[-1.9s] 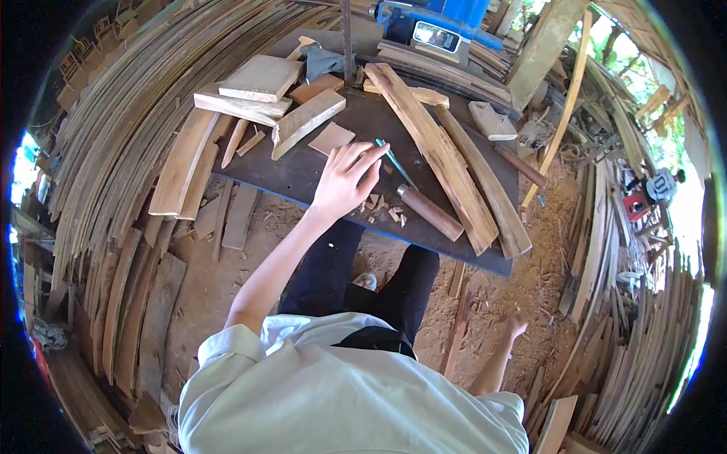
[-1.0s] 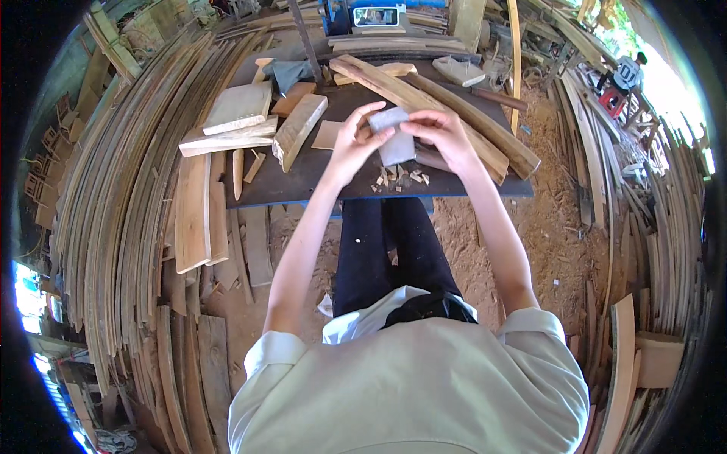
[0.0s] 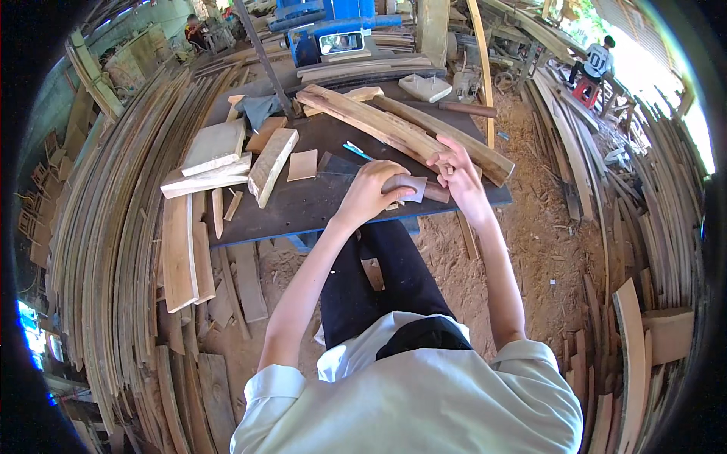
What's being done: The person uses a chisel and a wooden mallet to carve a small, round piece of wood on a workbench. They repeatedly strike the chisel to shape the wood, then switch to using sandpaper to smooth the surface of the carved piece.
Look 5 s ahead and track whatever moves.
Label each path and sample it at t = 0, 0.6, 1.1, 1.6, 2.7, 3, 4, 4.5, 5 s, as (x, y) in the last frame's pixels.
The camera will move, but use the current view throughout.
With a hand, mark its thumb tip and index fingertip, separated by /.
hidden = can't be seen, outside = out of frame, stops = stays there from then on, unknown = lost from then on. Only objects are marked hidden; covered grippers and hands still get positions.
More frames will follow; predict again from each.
small round wood piece: (441, 160) (440, 168) (411, 172) (403, 176) (406, 171) (412, 174) (412, 165) (411, 172) (409, 171)
right hand: (444, 171)/(439, 139) (447, 159)/(442, 155) (412, 174)/(410, 167) (411, 181)/(406, 173) (413, 179)/(406, 170) (415, 179)/(411, 172) (413, 171)/(406, 162) (418, 176)/(412, 170) (414, 175)/(408, 168)

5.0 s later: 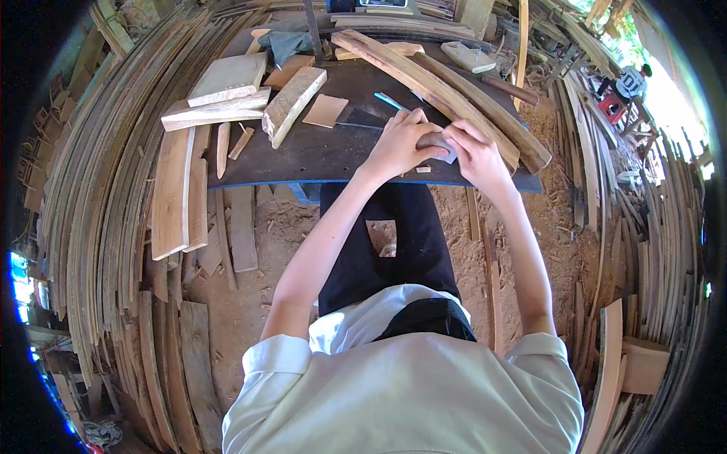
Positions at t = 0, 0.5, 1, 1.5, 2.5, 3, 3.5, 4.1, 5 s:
small round wood piece: (446, 136) (440, 133) (451, 138) (449, 134) (455, 123) (451, 127) (447, 130) (438, 135) (444, 130)
right hand: (451, 142)/(446, 133) (445, 137)/(440, 130) (454, 140)/(447, 133) (454, 139)/(447, 132) (457, 126)/(452, 114) (453, 132)/(447, 121) (449, 135)/(444, 122) stops

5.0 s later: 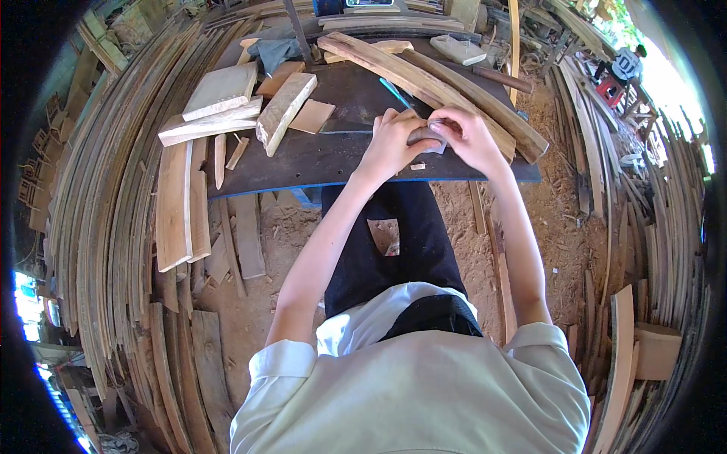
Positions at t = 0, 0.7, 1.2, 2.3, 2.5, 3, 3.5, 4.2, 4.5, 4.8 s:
sandpaper sheet: (427, 138) (424, 130) (424, 130) (352, 142) (350, 141) (360, 143) (362, 151) stops
small round wood piece: (435, 125) (424, 124) (412, 117) (353, 149) (354, 147) (360, 152) (357, 143) (366, 138) (364, 142) (360, 146)
left hand: (436, 147)/(429, 128) (427, 137)/(421, 124) (405, 121)/(402, 110) (352, 157)/(352, 146) (353, 157)/(355, 146) (358, 159)/(357, 147) (357, 153)/(357, 140) (360, 150)/(363, 138) (360, 146)/(360, 134) (356, 151)/(356, 141)
right hand: (437, 127)/(434, 121) (435, 125)/(433, 117) (439, 146)/(441, 118) (369, 169)/(369, 156) (375, 164)/(377, 157) (391, 157)/(383, 145) (391, 153)/(382, 142) (391, 153)/(380, 143) (386, 154)/(379, 142) (377, 160)/(378, 143)

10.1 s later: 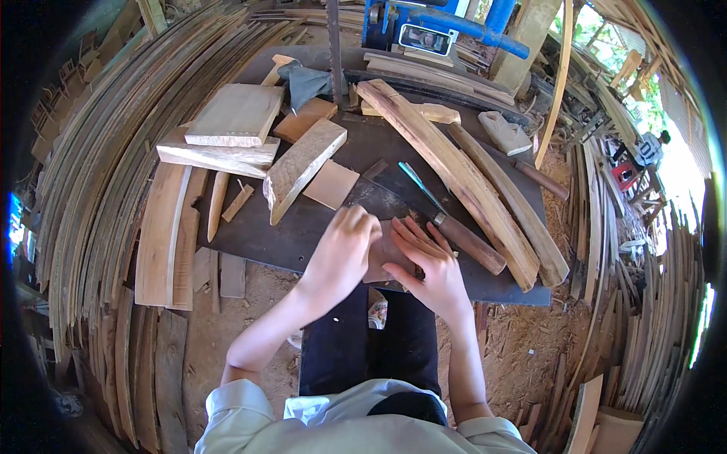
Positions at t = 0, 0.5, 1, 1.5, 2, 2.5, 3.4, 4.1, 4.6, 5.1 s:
small round wood piece: (376, 232) (387, 247) (391, 248) (388, 245) (380, 235) (387, 252) (382, 243) (378, 232) (378, 232) (381, 241)
left hand: (375, 242)/(376, 238) (380, 249)/(379, 245) (386, 256)/(389, 245) (381, 253)/(386, 239) (376, 246)/(380, 240) (382, 255)/(385, 250) (376, 248)/(379, 242) stops

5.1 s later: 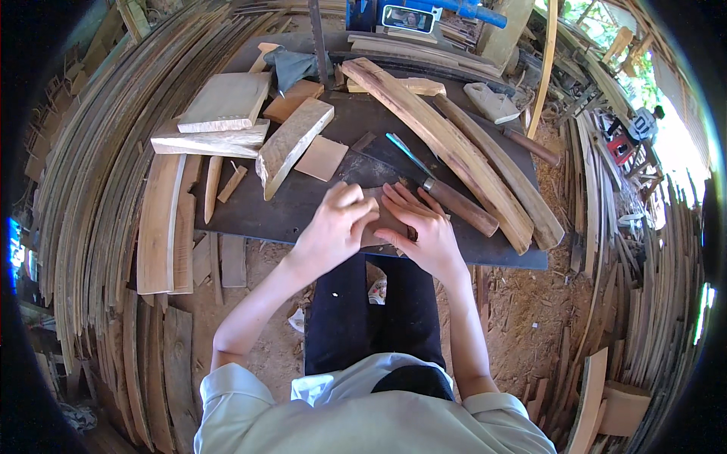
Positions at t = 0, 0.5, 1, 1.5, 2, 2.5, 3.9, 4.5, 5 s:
small round wood piece: (374, 210) (378, 217) (369, 205) (365, 198) (371, 208) (370, 201) (373, 206) stops

